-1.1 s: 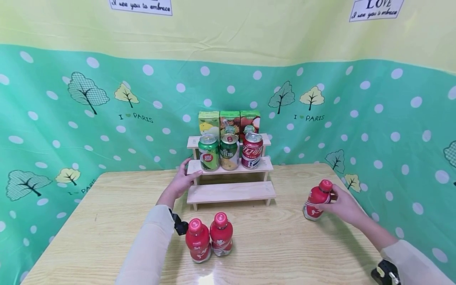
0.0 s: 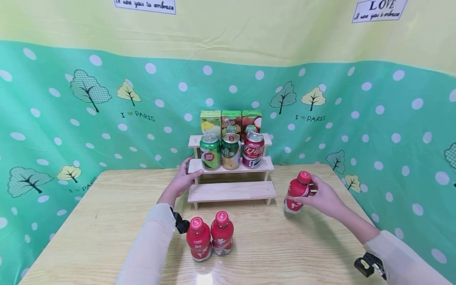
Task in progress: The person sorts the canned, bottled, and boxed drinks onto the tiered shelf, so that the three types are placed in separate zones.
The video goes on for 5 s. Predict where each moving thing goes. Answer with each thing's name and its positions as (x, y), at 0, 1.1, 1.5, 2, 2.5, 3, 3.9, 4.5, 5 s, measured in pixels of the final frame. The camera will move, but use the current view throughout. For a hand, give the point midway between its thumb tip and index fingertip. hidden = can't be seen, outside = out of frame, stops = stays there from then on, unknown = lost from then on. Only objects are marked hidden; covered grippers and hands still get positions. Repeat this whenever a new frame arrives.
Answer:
red plastic drink bottle: (297, 193) (262, 185) (249, 184) (236, 182) (225, 179) (215, 180) (207, 176) stops
right hand: (297, 189) (259, 181) (246, 180) (233, 177) (222, 175) (211, 174) (202, 170) (208, 171) (216, 177)

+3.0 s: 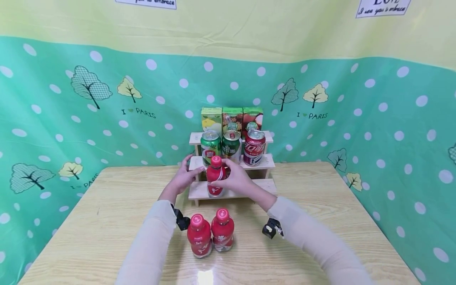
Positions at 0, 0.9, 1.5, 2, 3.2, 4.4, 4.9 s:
red plastic drink bottle: (216, 177) (207, 174) stops
right hand: (212, 172) (203, 167) (209, 168) (217, 175) (228, 208) (218, 229) (215, 228)

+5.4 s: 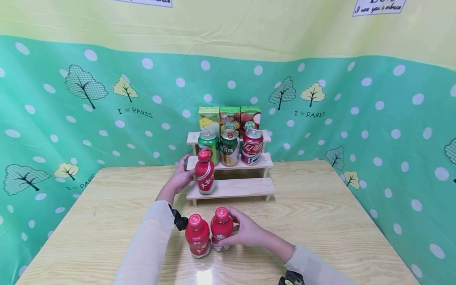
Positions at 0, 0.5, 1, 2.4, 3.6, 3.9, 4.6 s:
red plastic drink bottle: (222, 229) (226, 225) (231, 215) (242, 194) (240, 178) (237, 175) (234, 174)
right hand: (214, 228) (219, 223) (225, 213) (237, 191) (236, 173) (233, 171) (230, 169)

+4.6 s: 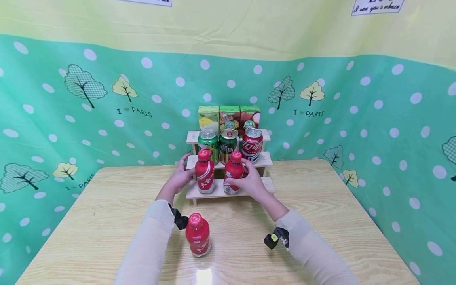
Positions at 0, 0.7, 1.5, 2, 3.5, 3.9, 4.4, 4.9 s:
right hand: (230, 169) (228, 165) (226, 165) (232, 168) (214, 215) (205, 224) (199, 230) (192, 233)

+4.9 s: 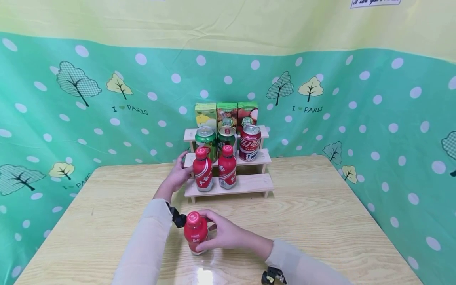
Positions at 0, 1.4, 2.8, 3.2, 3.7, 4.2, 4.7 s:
red plastic drink bottle: (196, 234) (208, 222) (243, 186) (253, 178) (257, 172) (255, 169) (252, 167)
right hand: (191, 232) (199, 220) (239, 182) (248, 172) (253, 165) (252, 161) (250, 160)

